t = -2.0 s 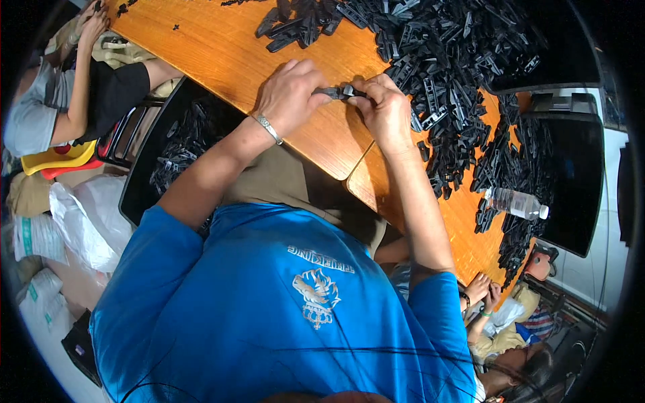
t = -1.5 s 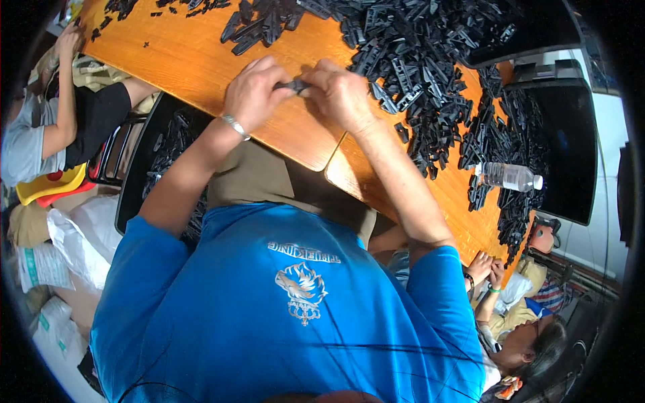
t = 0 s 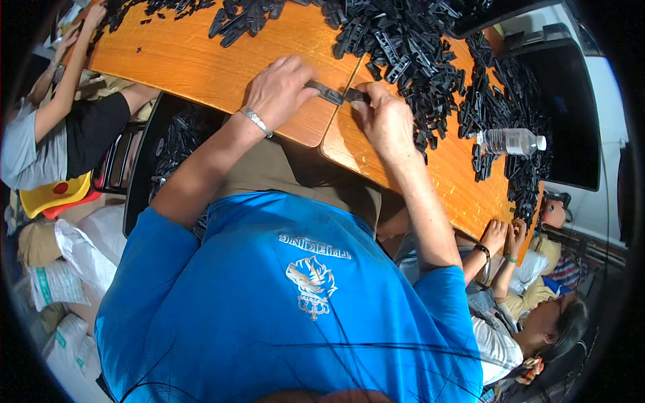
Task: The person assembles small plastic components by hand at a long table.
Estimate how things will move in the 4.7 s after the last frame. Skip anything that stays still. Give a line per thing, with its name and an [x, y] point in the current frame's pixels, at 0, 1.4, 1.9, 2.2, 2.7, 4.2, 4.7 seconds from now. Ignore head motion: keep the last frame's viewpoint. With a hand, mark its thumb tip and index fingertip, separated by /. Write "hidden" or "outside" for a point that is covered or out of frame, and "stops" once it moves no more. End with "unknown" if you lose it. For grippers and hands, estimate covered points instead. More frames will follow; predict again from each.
long black plastic clip body: hidden hidden [380, 49] [355, 72] [344, 96] [327, 101] [330, 102]
short black plastic clip lever: hidden [393, 108] [373, 99] [365, 110] [370, 118] [354, 97] [353, 106]
left hand: [312, 90]/[311, 79] [368, 55]/[384, 46] [373, 56]/[377, 45] [354, 62]/[361, 60] [338, 101]/[346, 89] [324, 105]/[320, 95] [326, 106]/[322, 97]
right hand: [356, 105]/[360, 95] [391, 109]/[397, 104] [359, 108]/[369, 101] [359, 118]/[370, 111] [363, 127]/[371, 116] [348, 106]/[358, 98] [349, 114]/[355, 102]

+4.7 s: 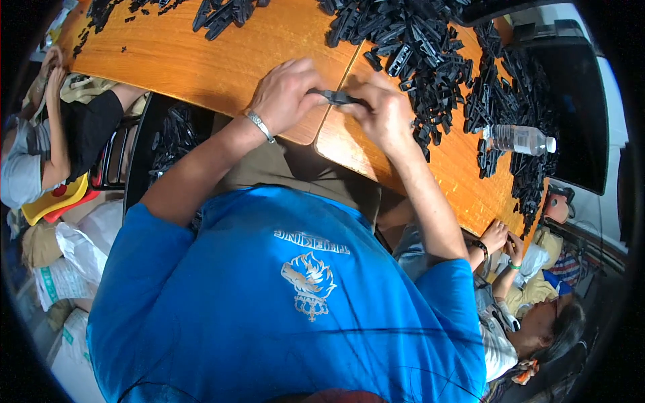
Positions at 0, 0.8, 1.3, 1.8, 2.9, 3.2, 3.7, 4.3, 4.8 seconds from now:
long black plastic clip body: hidden hidden [326, 37] hidden [319, 82] [309, 79] hidden hidden hidden
short black plastic clip lever: hidden [367, 62] [355, 84] [357, 104] [338, 84] [329, 81] hidden hidden hidden
long black plastic clip body: hidden hidden hidden [352, 40] [352, 40] [352, 40] [352, 40] [347, 50] [326, 48]
short black plastic clip lever: hidden hidden hidden hidden hidden hidden [400, 118] [383, 100] [369, 94]
left hand: [320, 99]/[316, 90] [316, 46]/[311, 35] [322, 45]/[311, 39] [336, 92]/[340, 81] [317, 87]/[313, 77] [307, 88]/[304, 77] [288, 59]/[296, 48] [337, 52]/[338, 43] [328, 62]/[338, 40]
right hand: [345, 107]/[352, 95] [369, 69]/[375, 65] [346, 91]/[351, 82] [356, 114]/[364, 104] [339, 92]/[345, 81] [326, 94]/[330, 85] [410, 136]/[400, 120] [393, 110]/[384, 94] [367, 103]/[368, 91]

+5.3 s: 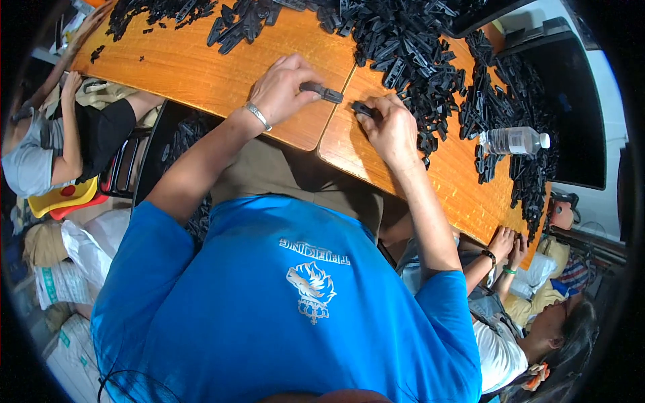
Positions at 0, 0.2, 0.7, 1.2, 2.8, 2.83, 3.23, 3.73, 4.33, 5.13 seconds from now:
short black plastic clip lever: [364, 109] [348, 96] [333, 88] hidden hidden hidden hidden hidden hidden hidden
long black plastic clip body: hidden hidden hidden hidden [343, 94] [343, 94] [342, 92] [352, 103] [338, 94] hidden
short black plastic clip lever: hidden hidden hidden [401, 100] [378, 107] [377, 106] [369, 103] [365, 110] [364, 98] hidden
left hand: [315, 95]/[316, 83] [314, 96]/[314, 88] [312, 93]/[310, 85] [307, 69]/[320, 59] [336, 98]/[339, 87] [336, 98]/[339, 87] [346, 96]/[346, 82] [347, 110]/[346, 102] [333, 98]/[333, 88] [217, 113]/[225, 101]
right hand: [362, 118]/[367, 107] [346, 108]/[351, 95] [329, 97]/[330, 83] [407, 108]/[404, 97] [383, 116]/[381, 99] [383, 117]/[381, 101] [367, 113]/[371, 100] [359, 118]/[364, 105] [364, 107]/[367, 93] [402, 123]/[406, 116]

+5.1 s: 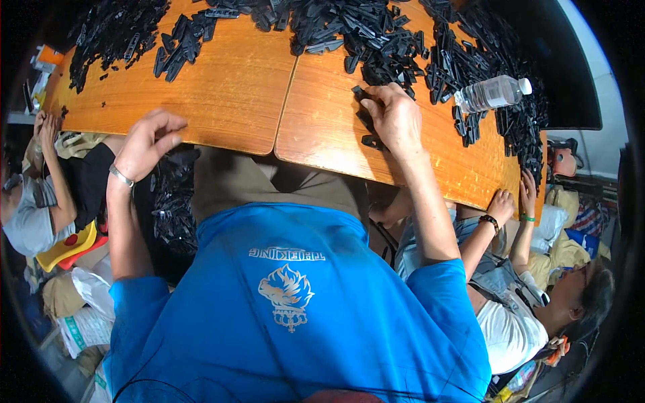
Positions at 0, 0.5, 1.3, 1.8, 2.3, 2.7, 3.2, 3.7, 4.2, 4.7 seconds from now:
long black plastic clip body: hidden hidden [312, 84] [303, 96] [300, 99] [231, 112] hidden hidden hidden hidden
short black plastic clip lever: [360, 94] [350, 97] [343, 97] [338, 97] [325, 96] [247, 112] hidden hidden hidden hidden
long black plastic clip body: hidden hidden hidden hidden hidden hidden [332, 46] [330, 58] [306, 99] [303, 96]
short black plastic clip lever: hidden hidden hidden hidden hidden [358, 132] [353, 123] [340, 115] [333, 99] [322, 95]
left hand: [176, 139]/[181, 125] [358, 70]/[346, 57] [301, 89]/[299, 80] [293, 101]/[291, 89] [294, 104]/[291, 94] [226, 116]/[227, 107] [321, 65]/[324, 52] [326, 67]/[332, 50] [303, 104]/[299, 93] [305, 100]/[303, 90]
right hand: [361, 103]/[364, 95] [352, 101]/[355, 89] [334, 121]/[330, 114] [342, 104]/[342, 95] [325, 106]/[325, 90] [335, 93]/[335, 81] [356, 130]/[351, 116] [343, 125]/[345, 113] [331, 110]/[335, 96] [325, 102]/[323, 90]

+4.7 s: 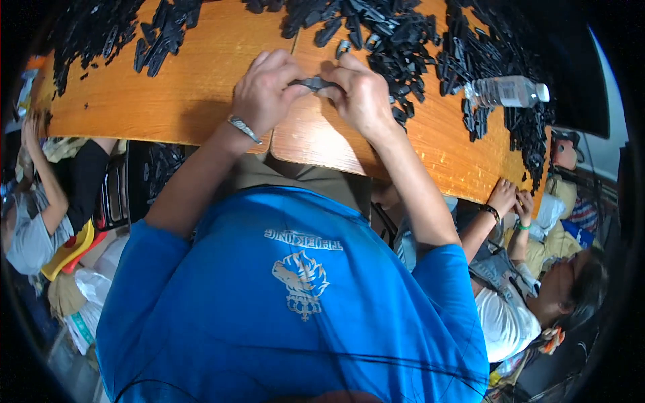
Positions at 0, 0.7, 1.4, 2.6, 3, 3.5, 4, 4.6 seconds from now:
long black plastic clip body: hidden [331, 34] [317, 48] [298, 83] [295, 83] [294, 81] [302, 83] [294, 79]
short black plastic clip lever: hidden [391, 109] [353, 95] [333, 84] [328, 81] [319, 80] [341, 77] [314, 75]
left hand: [303, 88]/[301, 78] [252, 81]/[252, 67] [306, 52]/[306, 47] [288, 87]/[287, 74] [292, 87]/[288, 75] [299, 86]/[292, 76] stops
right hand: [326, 90]/[324, 77] [389, 116]/[395, 102] [353, 96]/[356, 91] [332, 104]/[339, 79] [329, 88]/[332, 72] [317, 89]/[318, 75] [339, 88]/[344, 74] [316, 82]/[310, 69]

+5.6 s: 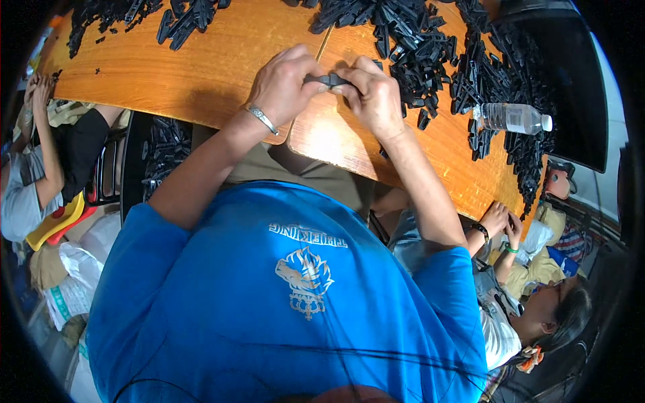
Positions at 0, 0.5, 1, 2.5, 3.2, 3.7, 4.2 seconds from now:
long black plastic clip body: [317, 80] [183, 120] hidden hidden hidden hidden hidden
long black plastic clip body: hidden hidden [333, 14] [334, 94] [322, 92] [323, 93] [248, 88]
short black plastic clip lever: hidden hidden [352, 83] [359, 86] [353, 101] [351, 96] [263, 85]
left hand: [319, 86]/[315, 76] [225, 61]/[226, 43] [325, 19]/[321, 9] [312, 106]/[344, 80] [317, 97]/[321, 83] [318, 99]/[318, 86] [235, 93]/[243, 76]
right hand: [340, 89]/[339, 75] [373, 70]/[366, 56] [342, 87]/[344, 75] [358, 99]/[367, 85] [349, 113]/[355, 98] [349, 107]/[350, 90] [372, 110]/[374, 97]

